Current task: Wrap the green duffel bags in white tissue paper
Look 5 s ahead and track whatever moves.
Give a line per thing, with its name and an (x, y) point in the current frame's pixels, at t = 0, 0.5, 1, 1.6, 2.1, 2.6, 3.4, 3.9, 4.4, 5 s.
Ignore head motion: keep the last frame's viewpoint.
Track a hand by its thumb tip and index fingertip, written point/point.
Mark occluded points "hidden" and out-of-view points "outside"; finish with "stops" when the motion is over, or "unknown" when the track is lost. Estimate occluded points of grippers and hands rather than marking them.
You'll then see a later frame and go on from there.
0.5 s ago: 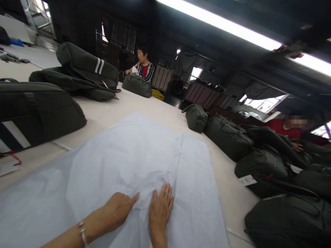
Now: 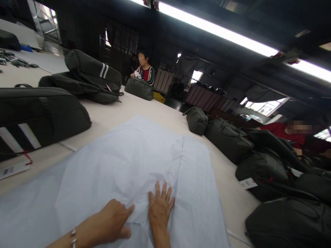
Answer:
white tissue paper sheet: (116, 187) (122, 186) (126, 179) stops
left hand: (128, 225)/(131, 211) (163, 182)/(166, 170) (163, 182)/(167, 172) unknown
right hand: (152, 192)/(159, 182) (160, 190)/(165, 183) (178, 171)/(183, 166) (168, 165)/(172, 158) (166, 166)/(173, 158) (174, 164)/(181, 160) (167, 173)/(176, 167) (177, 171)/(180, 168) outside outside

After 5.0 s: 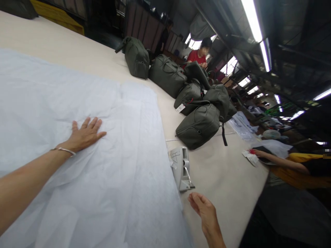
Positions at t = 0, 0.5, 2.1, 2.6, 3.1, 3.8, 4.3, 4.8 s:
white tissue paper sheet: (59, 150) (59, 150) (59, 150) (59, 150) outside hidden hidden hidden
clear tape strip: (189, 194) hidden (96, 99) hidden hidden hidden hidden hidden
left hand: (106, 130)/(103, 122) (105, 134)/(104, 123) (107, 131)/(105, 121) (73, 121)/(77, 113) unknown

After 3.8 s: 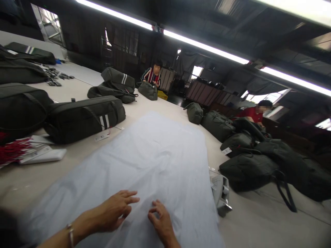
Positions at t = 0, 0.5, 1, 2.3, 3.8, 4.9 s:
white tissue paper sheet: (132, 183) (133, 178) (140, 168) (141, 164) (138, 175) (138, 175)
left hand: (124, 220)/(125, 224) (156, 200)/(161, 182) (140, 207)/(149, 180) (158, 190)/(163, 173) (150, 200)/(161, 186) unknown
right hand: (153, 211)/(151, 212) (170, 180)/(170, 174) (164, 176)/(168, 169) (168, 159)/(172, 153) unknown

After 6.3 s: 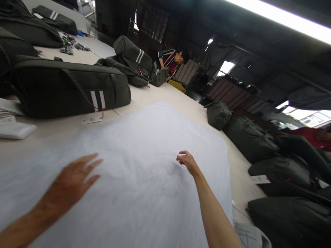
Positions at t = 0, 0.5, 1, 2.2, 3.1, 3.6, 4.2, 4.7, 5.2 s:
white tissue paper sheet: (124, 179) (124, 179) (124, 179) (124, 179) (124, 179) (124, 179) (124, 179) (124, 179) (100, 213)
clear tape strip: (177, 159) (181, 153) (176, 152) (181, 159) stops
right hand: (177, 156)/(180, 154) (182, 149)/(184, 149) (176, 154)/(179, 152) (149, 199)/(156, 180) outside outside unknown

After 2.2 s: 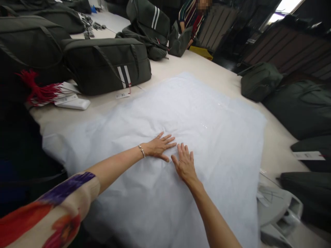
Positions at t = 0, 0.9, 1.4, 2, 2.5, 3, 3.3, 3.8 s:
white tissue paper sheet: (153, 141) (153, 141) (153, 141) (153, 141) (153, 141) (154, 147) (150, 150) (127, 157)
clear tape strip: hidden hidden (291, 237) outside outside (145, 187) (145, 183) hidden
left hand: (169, 161)/(176, 144) (115, 195)/(130, 178) (120, 191)/(131, 179) (119, 208)/(136, 186) (120, 208)/(136, 186) (123, 210)/(137, 186) (124, 209)/(138, 186) (124, 212)/(136, 186)
right hand: (175, 154)/(180, 142) outside (297, 231)/(292, 230) unknown

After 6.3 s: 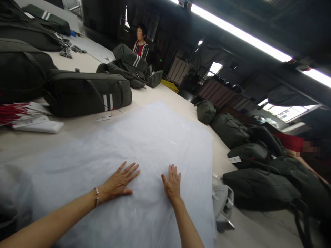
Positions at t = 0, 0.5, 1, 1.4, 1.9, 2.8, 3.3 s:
white tissue paper sheet: (122, 172) (136, 162) (127, 165) (107, 167) (119, 182) stops
clear tape strip: hidden hidden hidden hidden (235, 223) outside outside
left hand: (133, 194)/(141, 173) (152, 163)/(154, 151) (121, 210)/(133, 190) outside/(114, 247) outside/(113, 240) outside outside
right hand: (164, 175)/(171, 167) (169, 153)/(174, 148) (129, 233)/(134, 204) outside (235, 214)/(235, 222) (234, 237)/(234, 241) (116, 244)/outside

